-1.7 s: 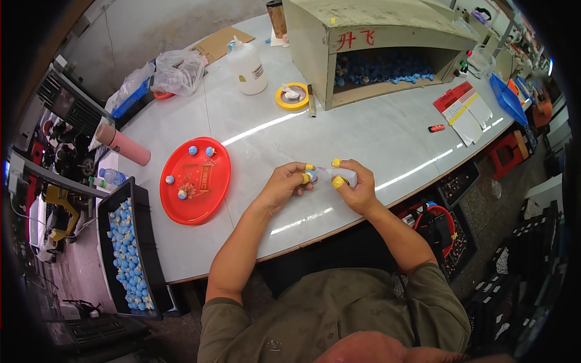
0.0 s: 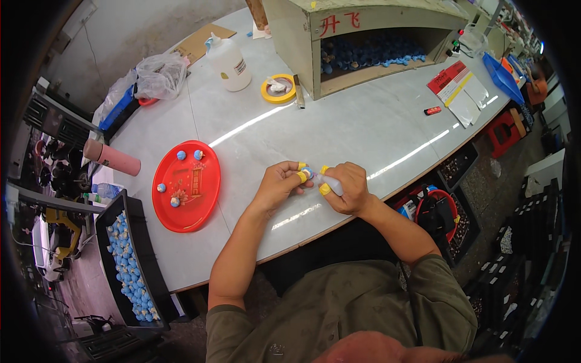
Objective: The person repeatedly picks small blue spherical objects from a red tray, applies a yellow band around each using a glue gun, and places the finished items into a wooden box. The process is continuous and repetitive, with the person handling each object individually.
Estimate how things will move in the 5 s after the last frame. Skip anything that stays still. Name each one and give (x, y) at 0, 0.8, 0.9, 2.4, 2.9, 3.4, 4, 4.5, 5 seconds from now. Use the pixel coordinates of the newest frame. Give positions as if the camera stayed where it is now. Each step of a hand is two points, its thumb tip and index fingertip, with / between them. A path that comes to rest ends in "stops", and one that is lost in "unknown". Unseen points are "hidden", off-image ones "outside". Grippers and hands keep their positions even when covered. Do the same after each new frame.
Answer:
small blue and white toy ball: (308, 172) (308, 173) (308, 173) (301, 166) (301, 166) (302, 166) (302, 165) (298, 163) (290, 154)
small blue plastic cap piece: hidden hidden hidden hidden hidden (343, 94) (343, 94) (343, 94) (314, 130)
left hand: (305, 173)/(307, 168) (306, 174)/(309, 169) (306, 174)/(309, 169) (300, 169)/(301, 161) (302, 169)/(303, 160) (301, 168)/(302, 160) (302, 168)/(302, 160) (298, 166)/(298, 158) (293, 156)/(288, 151)
right hand: (324, 185)/(328, 175) (326, 182)/(329, 171) (327, 181)/(330, 171) (364, 76)/(364, 70) (346, 84)/(342, 71) (347, 82)/(348, 69) (345, 68)/(347, 66) (346, 83)/(345, 76) (313, 128)/(318, 131)

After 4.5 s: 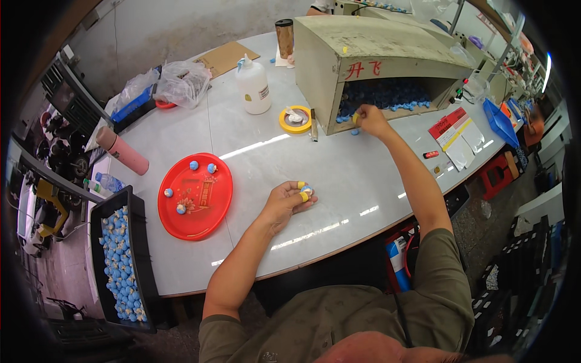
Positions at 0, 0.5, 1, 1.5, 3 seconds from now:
small blue and white toy ball: (308, 191) (301, 181) (302, 179) (306, 180) (306, 183)
small blue plastic cap piece: (355, 132) (326, 162) (305, 177) (308, 177) (309, 181)
left hand: (308, 193)/(307, 186) (304, 184)/(300, 178) (302, 181)/(300, 176) (299, 180)/(302, 176) (304, 184)/(305, 179)
right hand: (358, 122)/(358, 116) (327, 160)/(330, 164) (307, 177)/(303, 172) (313, 179)/(308, 173) (316, 184)/(312, 177)

